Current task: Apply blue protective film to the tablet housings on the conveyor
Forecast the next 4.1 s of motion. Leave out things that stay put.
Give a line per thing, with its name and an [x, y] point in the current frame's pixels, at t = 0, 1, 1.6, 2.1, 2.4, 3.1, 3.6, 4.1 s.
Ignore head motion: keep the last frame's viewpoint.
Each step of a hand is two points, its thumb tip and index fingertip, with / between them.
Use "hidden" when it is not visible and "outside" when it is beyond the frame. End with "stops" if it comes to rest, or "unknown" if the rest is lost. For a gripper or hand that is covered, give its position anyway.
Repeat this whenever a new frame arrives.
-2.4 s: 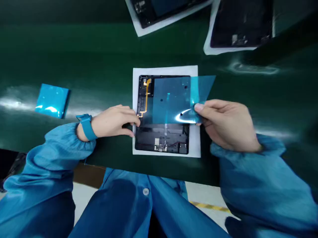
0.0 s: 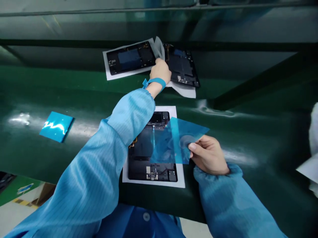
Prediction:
black tablet housing with blue film on white sheet: [131, 58] [131, 58] [106, 58] [88, 62] [60, 102] stops
blue protective film sheet: [175, 141] [168, 144] [165, 144] [166, 143] [161, 145] [155, 146] stops
right hand: [188, 144]/[189, 147] [178, 146]/[181, 150] [179, 143]/[180, 148] [176, 144]/[181, 151] [173, 148]/[179, 151] [162, 149]/[170, 148] stops

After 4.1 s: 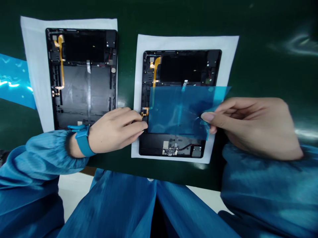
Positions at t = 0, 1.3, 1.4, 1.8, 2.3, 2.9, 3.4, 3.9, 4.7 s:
black tablet housing on white sheet: [178, 104] [178, 104] [178, 104] [178, 104] [178, 104] [178, 104] [178, 104] [178, 104] [171, 112]
blue protective film sheet: [184, 110] [182, 112] [182, 111] [181, 110] [176, 110] [174, 110] [174, 110] [174, 110] [171, 108]
left hand: [141, 130]/[145, 126] [142, 130]/[145, 125] [141, 129]/[145, 125] [141, 130]/[145, 125] [155, 118]/[167, 110] [149, 124]/[161, 80] [146, 132]/[157, 80] [145, 127]/[156, 78] [176, 43]/[170, 45]
right hand: [197, 115]/[207, 118] [197, 116]/[206, 117] [197, 117]/[206, 117] [197, 118]/[204, 115] [215, 104]/[219, 106] [161, 137]/[156, 112] [159, 135]/[158, 106] [179, 127]/[184, 97] [222, 126]/[230, 107]

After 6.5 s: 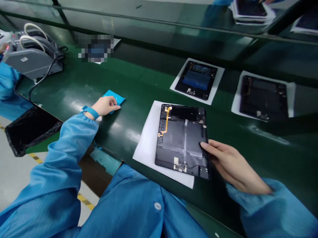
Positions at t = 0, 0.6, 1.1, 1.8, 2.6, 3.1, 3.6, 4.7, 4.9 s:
black tablet housing on white sheet: [182, 139] [213, 157] [203, 152] stops
blue protective film sheet: [114, 100] [117, 101] [114, 104] [129, 159] [72, 148] [166, 166] [204, 171] [213, 156] [213, 156]
left hand: [119, 108]/[115, 106] [120, 100]/[114, 104] [119, 139]/[110, 130] [129, 167]/[125, 169] [61, 167]/[55, 167] [173, 199]/[176, 195] [196, 159]/[197, 156] [184, 154]/[180, 156] [183, 155]/[180, 157]
right hand: [197, 145]/[200, 145] [233, 165]/[234, 159] [192, 178]/[190, 163] [133, 171]/[129, 167] unknown

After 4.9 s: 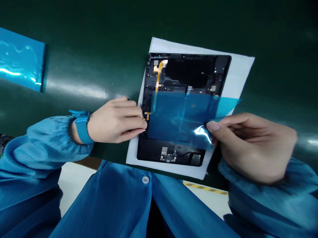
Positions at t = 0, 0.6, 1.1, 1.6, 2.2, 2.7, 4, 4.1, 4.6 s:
blue protective film sheet: [189, 120] [190, 120] [188, 120] [184, 120] [183, 120] [180, 117] [176, 117] stops
left hand: [144, 128]/[142, 129] [144, 128]/[142, 129] [144, 128]/[143, 129] [144, 128]/[143, 127] [143, 128]/[143, 127] [154, 123]/[169, 116] unknown
right hand: [203, 125]/[210, 123] [203, 126]/[211, 125] [203, 126]/[210, 124] [202, 124]/[209, 125] [202, 123]/[206, 124] [219, 113]/[219, 111] [161, 132]/[166, 103] [155, 150]/[159, 120] [177, 148]/[184, 118]

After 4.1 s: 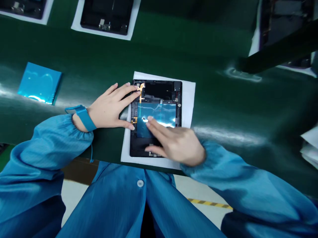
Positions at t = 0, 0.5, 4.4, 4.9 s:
black tablet housing on white sheet: [106, 13] [106, 13] [162, 100] [166, 99]
black tablet housing on white sheet: [288, 33] [288, 33] [244, 63] hidden
left hand: [135, 131]/[142, 92] [135, 128]/[139, 91] [147, 117]/[137, 117] [102, 90]/[93, 94]
right hand: [145, 147]/[146, 124] [161, 144]/[164, 122] [280, 78]/[265, 76] unknown

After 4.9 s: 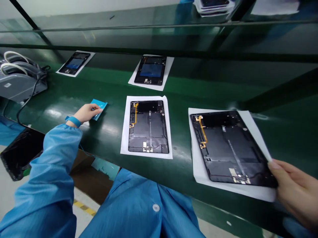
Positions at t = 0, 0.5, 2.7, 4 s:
blue protective film sheet: [98, 108] [98, 110] [140, 142] [146, 134]
left hand: [104, 111]/[100, 113] [104, 112]/[97, 113] [135, 160]/[147, 160] [126, 142]/[127, 145]

